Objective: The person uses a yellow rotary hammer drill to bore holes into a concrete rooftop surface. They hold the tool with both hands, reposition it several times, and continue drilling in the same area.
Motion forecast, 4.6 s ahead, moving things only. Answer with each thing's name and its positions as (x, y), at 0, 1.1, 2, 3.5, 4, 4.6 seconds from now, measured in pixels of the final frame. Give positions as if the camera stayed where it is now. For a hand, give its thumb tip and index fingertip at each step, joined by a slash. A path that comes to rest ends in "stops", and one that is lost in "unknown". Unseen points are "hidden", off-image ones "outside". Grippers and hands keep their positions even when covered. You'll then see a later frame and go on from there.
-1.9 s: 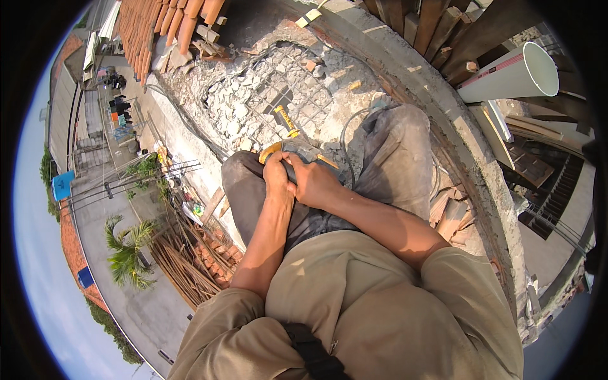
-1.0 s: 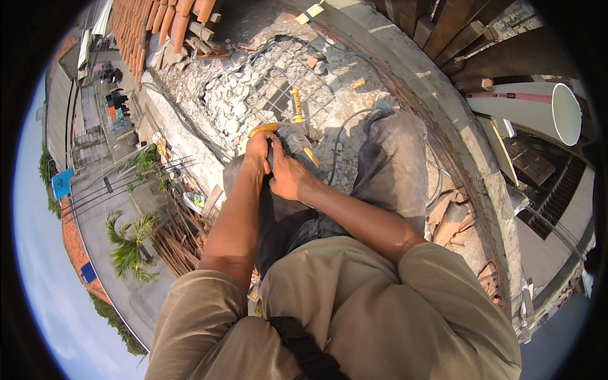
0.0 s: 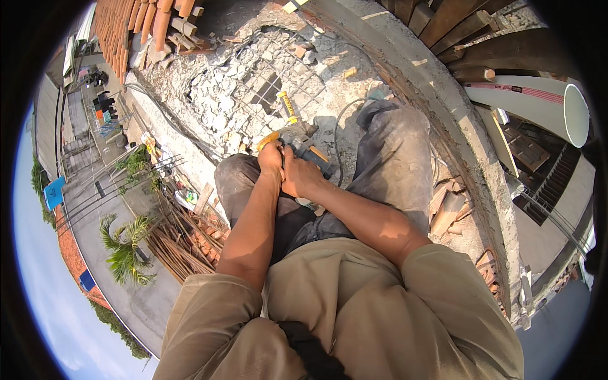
yellow and gray rotary hammer drill: (295, 152) (295, 160) (290, 159) (288, 144) (291, 133) (291, 129)
left hand: (275, 136)/(279, 141) (275, 149)/(281, 152) (267, 149)/(272, 151) (266, 132)/(273, 137) (275, 122)/(278, 125) (272, 121)/(276, 125)
right hand: (281, 171)/(289, 143) (284, 184)/(289, 155) (276, 186)/(278, 155) (273, 170)/(275, 138) (279, 158)/(287, 127) (274, 156)/(282, 122)

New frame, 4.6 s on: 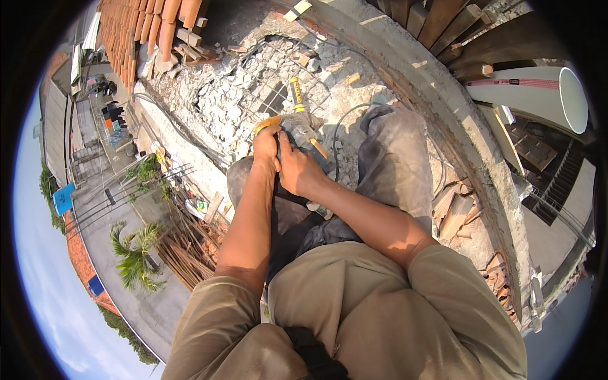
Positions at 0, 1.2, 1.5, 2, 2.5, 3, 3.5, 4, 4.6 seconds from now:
yellow and gray rotary hammer drill: (295, 135) (301, 127) (299, 138) (306, 153) (326, 159) (330, 152) (305, 161) (319, 159) (342, 143)
left hand: (278, 128)/(282, 132) (292, 120)/(292, 120) (281, 128)/(287, 134) (286, 142)/(290, 147) (312, 152)/(317, 166) (318, 140)/(321, 152) (284, 156)/(290, 164) (307, 157)/(313, 170) (370, 135)/(367, 143)
right hand: (279, 161)/(286, 128) (287, 160)/(295, 119) (285, 166)/(287, 129) (296, 189)/(291, 150) (311, 197)/(321, 154) (312, 184)/(324, 147) (290, 196)/(296, 159) (308, 197)/(311, 157) (355, 174)/(364, 148)

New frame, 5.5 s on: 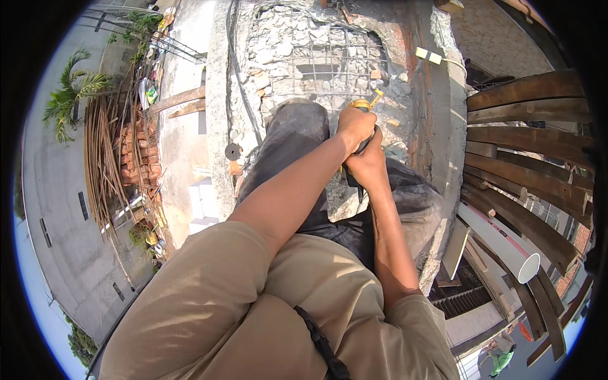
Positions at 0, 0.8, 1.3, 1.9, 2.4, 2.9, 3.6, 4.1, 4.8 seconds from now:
yellow and gray rotary hammer drill: (357, 138) (353, 115) (353, 121) (354, 148) (350, 142) (360, 140) (355, 133) (346, 128) (357, 135)
left hand: (372, 118)/(367, 120) (350, 94)/(348, 98) (348, 98)/(347, 103) (356, 133)/(353, 136) (336, 123)/(335, 130) (349, 121)/(348, 126) (340, 108)/(337, 114) (330, 108)/(326, 114) (347, 111)/(344, 117)
right hand: (343, 150)/(372, 127) (329, 127)/(361, 108) (328, 132)/(361, 114) (341, 156)/(364, 145) (325, 162)/(351, 136) (343, 159)/(365, 135) (334, 137)/(342, 129) (325, 139)/(348, 120) (332, 146)/(356, 124)

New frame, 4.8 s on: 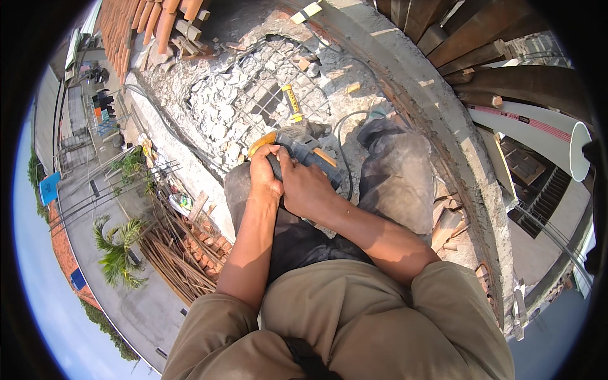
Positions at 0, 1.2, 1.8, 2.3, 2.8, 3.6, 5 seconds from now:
yellow and gray rotary hammer drill: (298, 154) (299, 139) (340, 119) (331, 102) (338, 113) (342, 122) (362, 123)
left hand: (276, 142)/(277, 149) (310, 123)/(315, 132) (380, 101)/(373, 104) (363, 79)/(364, 86) (366, 93)/(364, 102) (379, 99)/(377, 107) (400, 170)/(383, 146)
right hand: (282, 184)/(287, 148) (312, 175)/(317, 130) (355, 147)/(371, 112) (335, 124)/(356, 88) (345, 129)/(355, 106) (357, 147)/(369, 117) (371, 113)/(374, 114)

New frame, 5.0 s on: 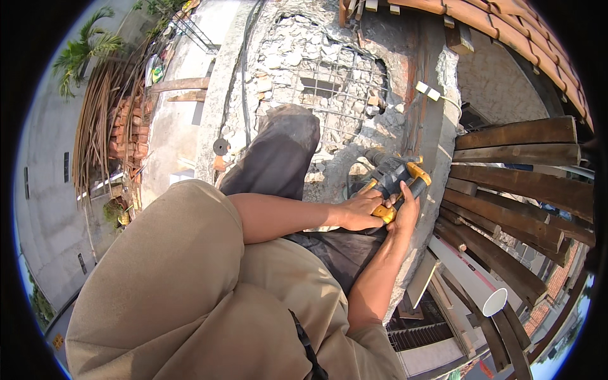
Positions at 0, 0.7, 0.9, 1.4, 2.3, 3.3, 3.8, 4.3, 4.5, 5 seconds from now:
yellow and gray rotary hammer drill: (390, 181) (377, 191) (374, 195) (375, 184) (373, 148) (390, 174) (392, 175) (383, 173) (384, 171) (390, 180)
left hand: (383, 228)/(382, 205) (363, 248)/(346, 220) (357, 239)/(340, 217) (360, 244)/(347, 231) (377, 213)/(357, 227) (382, 231)/(363, 238) (381, 235)/(367, 243) (377, 237)/(365, 243) (377, 235)/(362, 243) (379, 246)/(350, 246)
right hand: (403, 183)/(401, 185) (393, 182)/(392, 188) (388, 187)/(387, 192) (395, 163)/(394, 171) (377, 131)/(382, 138) (405, 156)/(406, 163) (406, 157)/(406, 164) (396, 148)/(395, 156) (400, 154)/(400, 161) (408, 166)/(406, 173)

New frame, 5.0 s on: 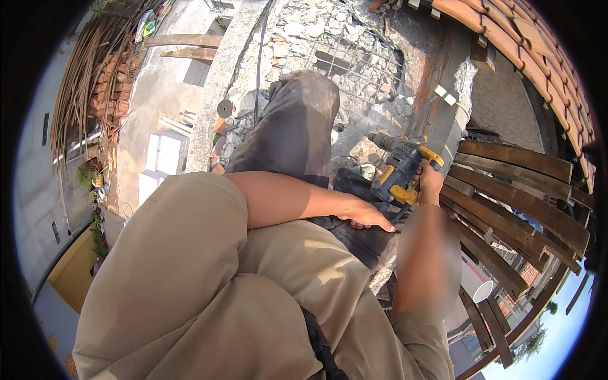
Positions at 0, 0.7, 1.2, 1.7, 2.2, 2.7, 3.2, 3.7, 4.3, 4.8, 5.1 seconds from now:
yellow and gray rotary hammer drill: (402, 169) (395, 167) (394, 165) (385, 164) (379, 172) (378, 183) (383, 185) (382, 169) (393, 154) (393, 143) (393, 140)
left hand: (396, 231)/(368, 228) (390, 236)/(361, 235) (386, 239)/(359, 231) (381, 232)/(362, 225) (360, 207)/(351, 197) (349, 220)/(329, 206) (353, 225)/(351, 199) (385, 218)/(386, 200) (411, 187)/(401, 175) (414, 176)/(407, 162) (412, 177)/(402, 161)
right hand: (421, 160)/(418, 166) (414, 158)/(410, 166) (412, 154)/(408, 162) (400, 159)/(397, 164) (392, 166)/(394, 171) (392, 180)/(390, 187) (397, 183)/(397, 192) (394, 172)/(393, 183) (402, 145)/(404, 152) (402, 133)/(405, 140) (402, 132)/(406, 139)

